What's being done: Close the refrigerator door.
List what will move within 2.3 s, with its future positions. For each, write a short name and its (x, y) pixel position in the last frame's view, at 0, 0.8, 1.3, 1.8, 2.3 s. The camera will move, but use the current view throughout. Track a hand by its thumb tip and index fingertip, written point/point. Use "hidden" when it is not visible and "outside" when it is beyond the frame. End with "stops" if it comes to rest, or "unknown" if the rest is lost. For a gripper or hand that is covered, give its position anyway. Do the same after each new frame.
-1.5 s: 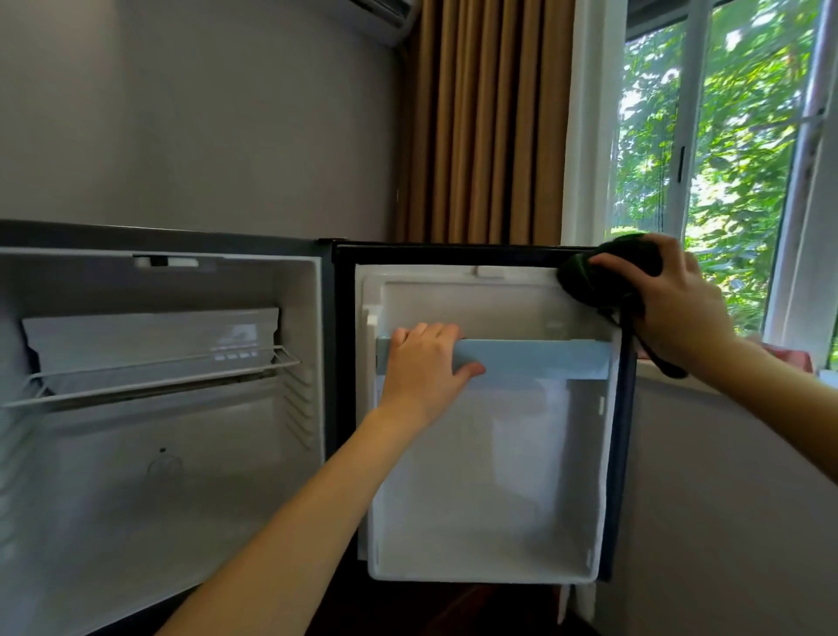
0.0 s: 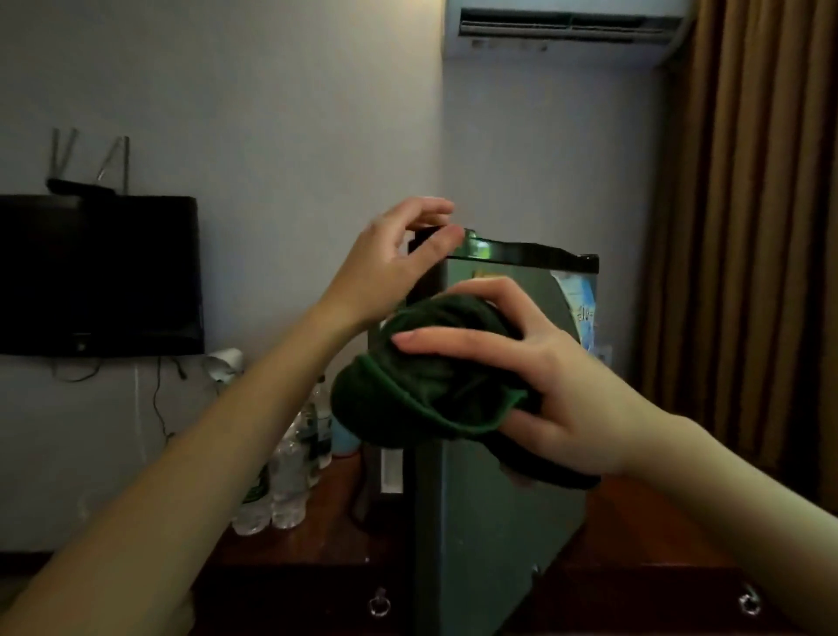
gray-green mini refrigerator door: (504, 452) (475, 391) (466, 346) (477, 352) (490, 353)
dark green rag: (439, 378) (611, 509) (570, 376) hidden hidden
left hand: (466, 231)/(461, 212) (395, 274)/(379, 252) (391, 238)/(383, 255) (385, 248)/(381, 260) (384, 251)/(384, 260)
right hand: (463, 395)/(403, 333) (594, 492)/(618, 466) (579, 262)/(566, 257) (415, 249)/(403, 244) (401, 257)/(392, 250)

